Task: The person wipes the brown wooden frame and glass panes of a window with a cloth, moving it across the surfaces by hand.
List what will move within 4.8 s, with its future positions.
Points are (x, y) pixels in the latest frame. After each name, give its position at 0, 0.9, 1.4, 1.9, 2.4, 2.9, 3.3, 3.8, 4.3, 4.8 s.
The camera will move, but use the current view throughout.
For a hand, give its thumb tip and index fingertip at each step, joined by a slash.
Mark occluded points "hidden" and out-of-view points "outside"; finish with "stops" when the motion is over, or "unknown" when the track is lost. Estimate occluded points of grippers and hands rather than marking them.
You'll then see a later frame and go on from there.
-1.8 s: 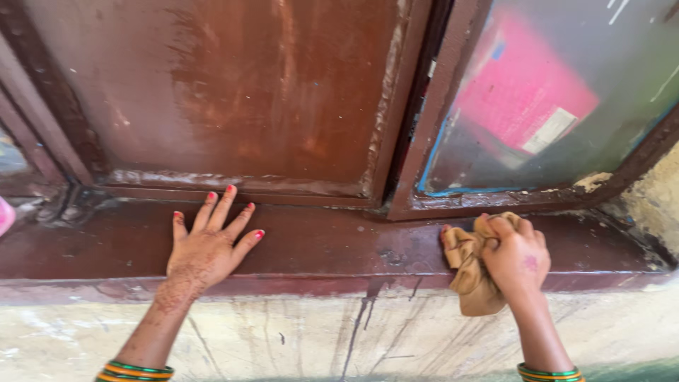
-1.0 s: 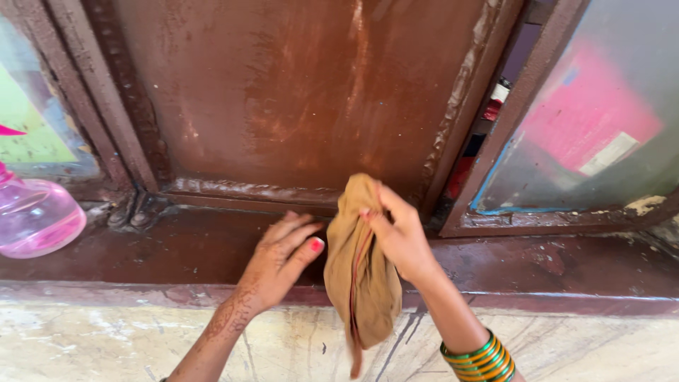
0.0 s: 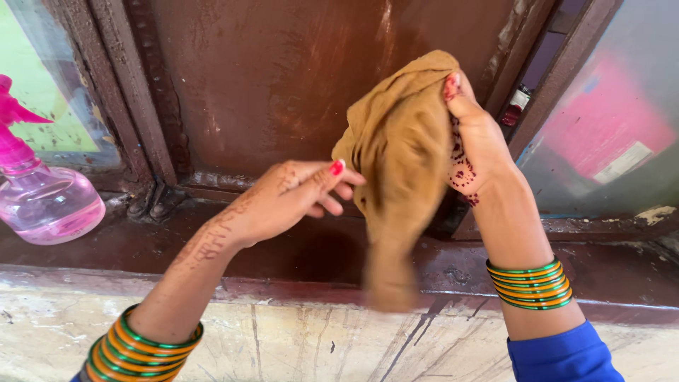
tan cloth: (401, 159) (377, 188) (421, 85) (377, 88) (401, 75) (347, 115) (347, 85) (301, 112) (297, 111) (325, 110)
left hand: (336, 171)/(357, 180) (365, 120)/(381, 128) (406, 79)/(399, 64) (280, 35)/outside (259, 86)/(251, 40) (260, 85)/(251, 41) (258, 85)/(249, 42) (319, 150)/(307, 117) (338, 123)/(299, 74) (364, 126)/(346, 73)
right hand: (448, 73)/(427, 62) (441, 144)/(451, 132) (368, 120)/(423, 78) (333, 117)/(349, 64) (385, 83)/(422, 43) (338, 126)/(335, 86) (335, 95)/(351, 48) (305, 128)/(296, 87) (502, 59)/(507, 23) (534, 75)/(528, 43)

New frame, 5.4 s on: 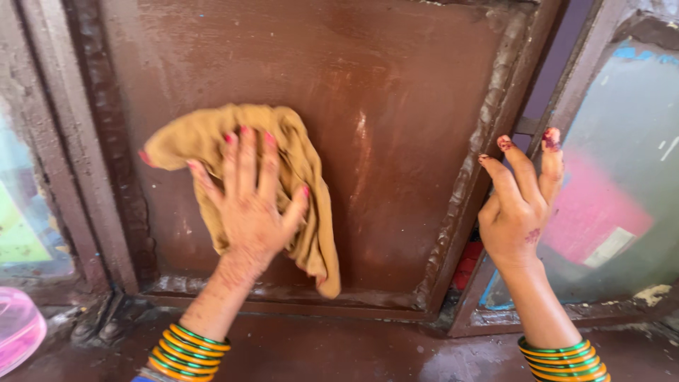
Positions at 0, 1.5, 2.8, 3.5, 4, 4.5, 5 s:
tan cloth: (249, 180) (292, 156) (231, 158) (333, 187) (292, 201) (280, 191) (246, 160)
left hand: (303, 187)/(266, 132) (330, 172)/(323, 110) (280, 172)/(257, 111) (383, 216)/(393, 166) (332, 220)/(330, 172) (320, 206)/(314, 151) (309, 167)/(282, 107)
right hand: (503, 178)/(486, 164) (499, 180)/(483, 172) (496, 185)/(482, 175) (496, 189)/(480, 179) (515, 202)/(517, 163) (511, 205)/(507, 168) (507, 207)/(501, 173)

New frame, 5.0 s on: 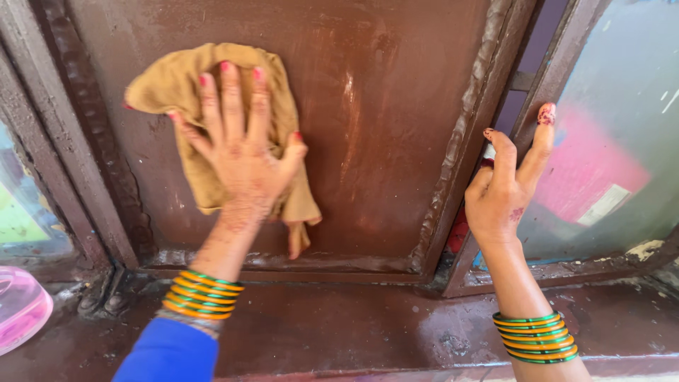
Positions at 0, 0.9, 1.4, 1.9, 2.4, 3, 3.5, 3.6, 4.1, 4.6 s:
tan cloth: (228, 127) (295, 168) (268, 179) (285, 189) (309, 202) (224, 203) (246, 205) (266, 207) (312, 199) (184, 176)
left hand: (295, 133)/(261, 69) (335, 186)/(336, 137) (310, 191)/(300, 144) (333, 210)/(322, 157) (343, 221)/(349, 178) (266, 216)/(242, 166) (296, 218)/(266, 165) (323, 222)/(303, 168) (348, 228)/(363, 182) (223, 182)/(195, 124)
right hand: (499, 166)/(493, 131) (496, 167)/(484, 146) (495, 174)/(490, 136) (473, 220)/(482, 183) (472, 225)/(486, 183) (476, 224)/(484, 183) (474, 224)/(480, 185) (473, 224)/(479, 186) (473, 227)/(475, 191) (473, 229)/(476, 194)

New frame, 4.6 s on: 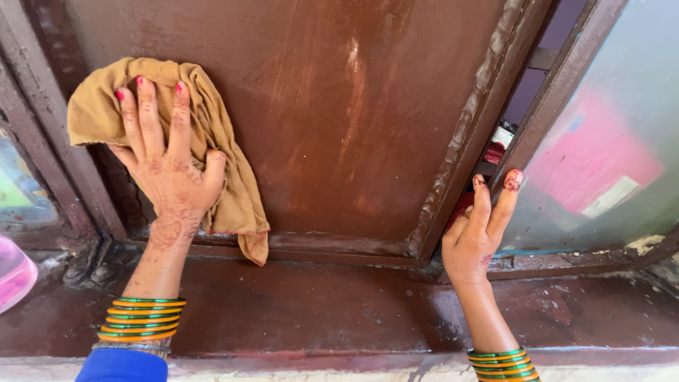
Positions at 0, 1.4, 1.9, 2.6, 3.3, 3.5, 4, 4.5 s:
tan cloth: (172, 143) (246, 130) (241, 128) (232, 89) (232, 79) (254, 79) (352, 98) (133, 91)
left hand: (215, 152)/(184, 87) (281, 142)/(284, 76) (279, 139)/(281, 70) (275, 109)/(284, 33) (280, 86)/outside (313, 81)/outside (396, 123)/(431, 49) (185, 78)/outside
right hand: (474, 213)/(480, 178) (465, 199)/(487, 169) (525, 130)/(568, 65) (525, 137)/(562, 73) (525, 137)/(570, 71) (532, 139)/(579, 66) (538, 145)/(585, 72) (536, 153)/(577, 82)

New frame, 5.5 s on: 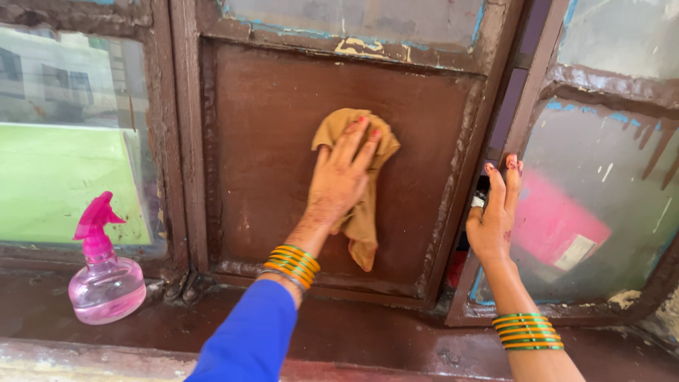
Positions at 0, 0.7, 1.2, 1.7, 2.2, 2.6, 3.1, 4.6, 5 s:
tan cloth: (353, 170) (247, 145) (375, 137) (338, 146) (233, 127) (309, 122) (407, 132) (240, 173) (314, 176)
left hand: (358, 169)/(375, 132) (274, 129)/(266, 86) (394, 143)/(405, 92) (354, 130)/(367, 98) (262, 112)/(240, 79) (330, 95)/(310, 59) (435, 134)/(451, 92) (258, 165)/(251, 129) (339, 186)/(342, 140)

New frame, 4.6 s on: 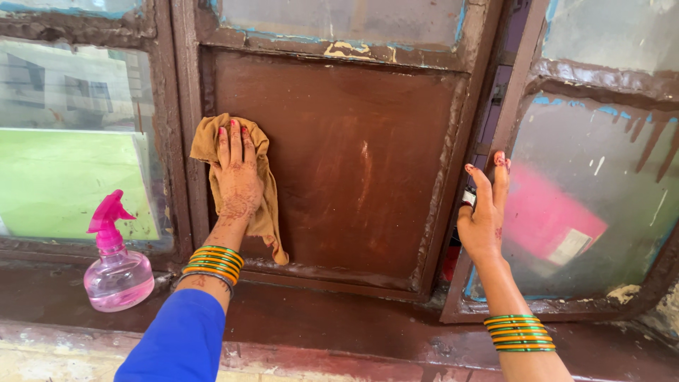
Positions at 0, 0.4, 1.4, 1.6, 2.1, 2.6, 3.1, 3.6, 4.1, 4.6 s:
tan cloth: (236, 172) (305, 173) (327, 197) (285, 204) (252, 221) (312, 206) (384, 228) (363, 222) (290, 222) (236, 226)
left hand: (253, 164)/(244, 129) (330, 183)/(331, 138) (339, 206)/(354, 181) (303, 202)/(308, 174) (271, 217)/(262, 182) (337, 214)/(347, 177) (406, 241)/(432, 218) (371, 236)/(390, 209) (297, 218)/(310, 189) (242, 226)/(246, 190)
right hand: (471, 207)/(470, 167) (474, 206)/(467, 169) (473, 209)/(461, 179) (473, 209)/(461, 179) (471, 208)/(458, 181) (471, 207)/(458, 179) (472, 208)/(459, 179) (476, 210)/(459, 183) (473, 209)/(459, 188) (470, 207)/(458, 189)

